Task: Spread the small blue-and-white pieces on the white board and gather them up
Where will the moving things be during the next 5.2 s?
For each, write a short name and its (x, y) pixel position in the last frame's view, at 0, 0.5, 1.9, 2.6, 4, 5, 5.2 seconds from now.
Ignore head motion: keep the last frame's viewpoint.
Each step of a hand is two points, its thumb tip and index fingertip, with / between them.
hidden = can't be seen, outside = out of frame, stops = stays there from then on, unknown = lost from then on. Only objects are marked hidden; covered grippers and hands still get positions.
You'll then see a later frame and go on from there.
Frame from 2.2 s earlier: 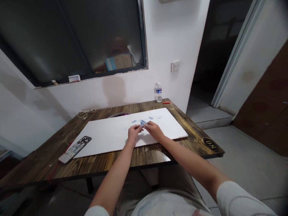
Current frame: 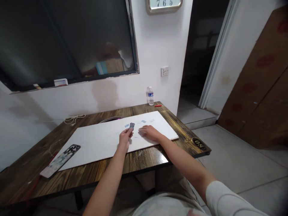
stack of small blue-and-white pieces: (132, 126) (132, 126) (132, 127) (138, 127) (132, 127) stops
left hand: (133, 128)/(131, 129) (133, 128)/(131, 129) (133, 128)/(131, 130) (138, 131)/(137, 132) (132, 128)/(131, 130) stops
right hand: (142, 135)/(139, 133) (142, 135)/(138, 135) (140, 131)/(140, 132) (138, 130)/(138, 123) (138, 130)/(139, 131) (138, 139)/(138, 137) (138, 139)/(139, 140)

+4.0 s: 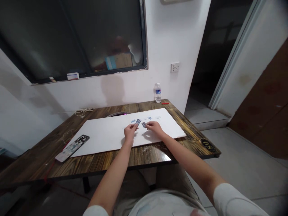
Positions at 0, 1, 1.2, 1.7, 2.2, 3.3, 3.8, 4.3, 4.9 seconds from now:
small blue-and-white piece: (144, 125) hidden hidden hidden hidden hidden hidden hidden (142, 131)
right hand: (144, 125)/(145, 127) (143, 134)/(143, 132) (143, 134)/(144, 135) (144, 134)/(145, 135) (143, 133)/(142, 132) (144, 133)/(142, 133) (143, 134)/(143, 134) (145, 133)/(144, 134) (145, 133)/(142, 132)

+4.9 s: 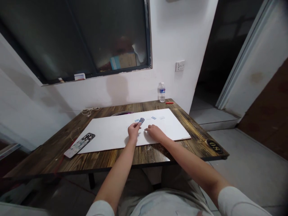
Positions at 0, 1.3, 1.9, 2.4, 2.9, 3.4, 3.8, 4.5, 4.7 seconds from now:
stack of small blue-and-white pieces: (142, 121) (144, 122) (146, 122) (134, 118) (137, 119) (147, 124) (148, 125) (148, 124) (147, 123)
small blue-and-white piece: (146, 130) (148, 122) hidden hidden hidden hidden hidden hidden hidden
small blue-and-white piece: hidden hidden hidden (138, 136) (145, 143) (149, 124) hidden hidden hidden
left hand: (141, 122)/(140, 123) (144, 123)/(142, 125) (146, 124)/(144, 125) (134, 119)/(133, 122) (136, 120)/(136, 123) (147, 125)/(145, 126) (149, 127)/(147, 128) (147, 125)/(145, 127) (146, 125)/(144, 127)
right hand: (149, 132)/(145, 131) (149, 122)/(150, 122) (148, 123)/(149, 122) (143, 148)/(137, 139) (145, 144)/(144, 144) (149, 123)/(150, 123) (149, 123)/(152, 124) (152, 119)/(152, 123) (158, 119)/(159, 117)

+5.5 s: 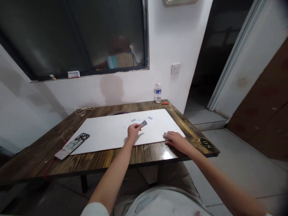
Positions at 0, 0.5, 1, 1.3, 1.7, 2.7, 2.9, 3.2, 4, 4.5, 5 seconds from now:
small blue-and-white piece: (150, 118) (150, 118) (150, 118) (150, 118) (150, 118) (151, 126) (154, 133) (157, 138) (151, 131) (149, 124) hidden
small blue-and-white piece: (165, 133) (165, 137) (154, 125) (150, 124) hidden hidden hidden hidden hidden hidden hidden
right hand: (166, 142)/(163, 138) (166, 137)/(165, 139) (155, 126)/(155, 127) (149, 125)/(152, 127) (146, 125)/(152, 128) (151, 132)/(150, 131) (156, 144)/(153, 138) (159, 142)/(156, 142) (156, 130)/(152, 132) (152, 127)/(149, 130) (152, 126)/(152, 125)

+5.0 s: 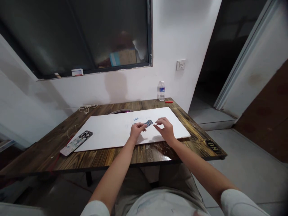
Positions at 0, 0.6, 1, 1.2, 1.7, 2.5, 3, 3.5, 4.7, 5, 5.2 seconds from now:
stack of small blue-and-white pieces: (149, 123) (154, 124) (155, 125) (154, 126) (151, 129) (147, 137) (152, 127) (152, 127) (149, 132) (149, 129) (152, 126)
small blue-and-white piece: hidden hidden (133, 132) (132, 139) (130, 143) (147, 140) hidden hidden hidden hidden hidden
left hand: (148, 124)/(146, 127) (149, 127)/(148, 126) (134, 141)/(135, 136) (133, 148)/(135, 143) (128, 148)/(133, 144) (147, 145)/(150, 142) (144, 142)/(143, 133) (138, 144)/(138, 138) (148, 128)/(150, 129) (145, 124)/(147, 121) (142, 129)/(141, 126)
right hand: (154, 125)/(154, 124) (154, 125)/(156, 128) (154, 125)/(158, 128) (153, 125)/(157, 128) (150, 130)/(154, 132) (148, 140)/(150, 140) (151, 128)/(153, 130) (151, 127)/(153, 129) (148, 132)/(150, 134) (149, 130)/(151, 132) (151, 127)/(153, 129)

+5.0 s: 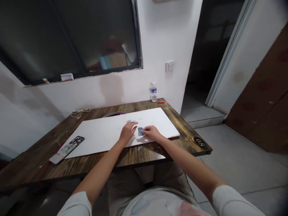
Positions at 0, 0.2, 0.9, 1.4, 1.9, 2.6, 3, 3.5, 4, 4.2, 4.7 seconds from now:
small blue-and-white piece: hidden hidden hidden hidden hidden hidden (117, 147) (136, 135) hidden hidden hidden
left hand: (136, 126)/(138, 124) (134, 132)/(134, 128) (128, 146)/(129, 147) (138, 134)/(139, 135) (140, 130)/(141, 130) (121, 140)/(121, 135) (118, 149)/(120, 150) (138, 135)/(137, 137) (139, 130)/(138, 131) (136, 127)/(135, 127) (119, 138)/(119, 134)

